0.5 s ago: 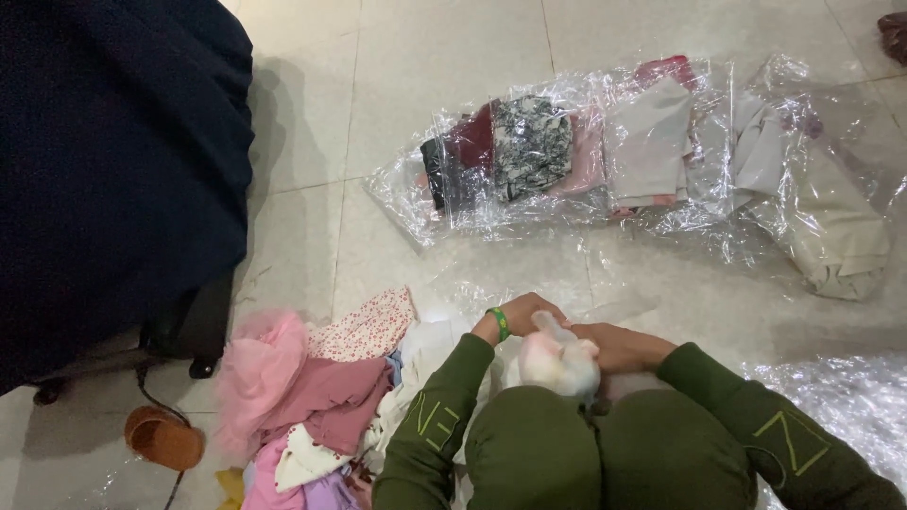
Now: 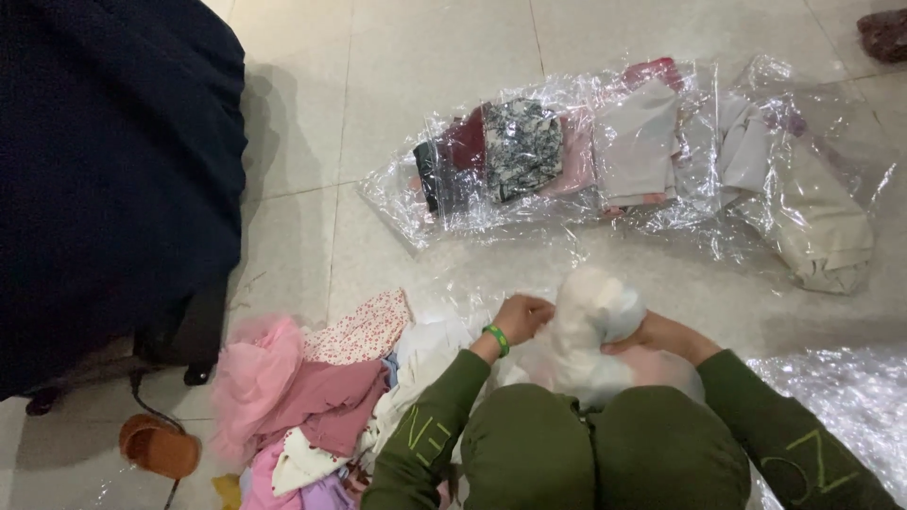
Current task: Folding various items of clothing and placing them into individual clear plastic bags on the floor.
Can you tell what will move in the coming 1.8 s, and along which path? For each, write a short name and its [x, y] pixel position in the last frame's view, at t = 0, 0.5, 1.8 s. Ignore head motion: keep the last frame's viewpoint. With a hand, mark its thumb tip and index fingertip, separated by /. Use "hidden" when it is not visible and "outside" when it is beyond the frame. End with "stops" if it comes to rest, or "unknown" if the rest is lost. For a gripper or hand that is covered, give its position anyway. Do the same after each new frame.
clear plastic bag with pastel garment: [592, 329] [654, 298] [631, 286]
left hand: [548, 313]/[550, 312] [545, 267]/[545, 265] [583, 261]/[601, 221]
right hand: [607, 352]/[591, 315] [664, 319]/[670, 299] [650, 249]/[656, 226]

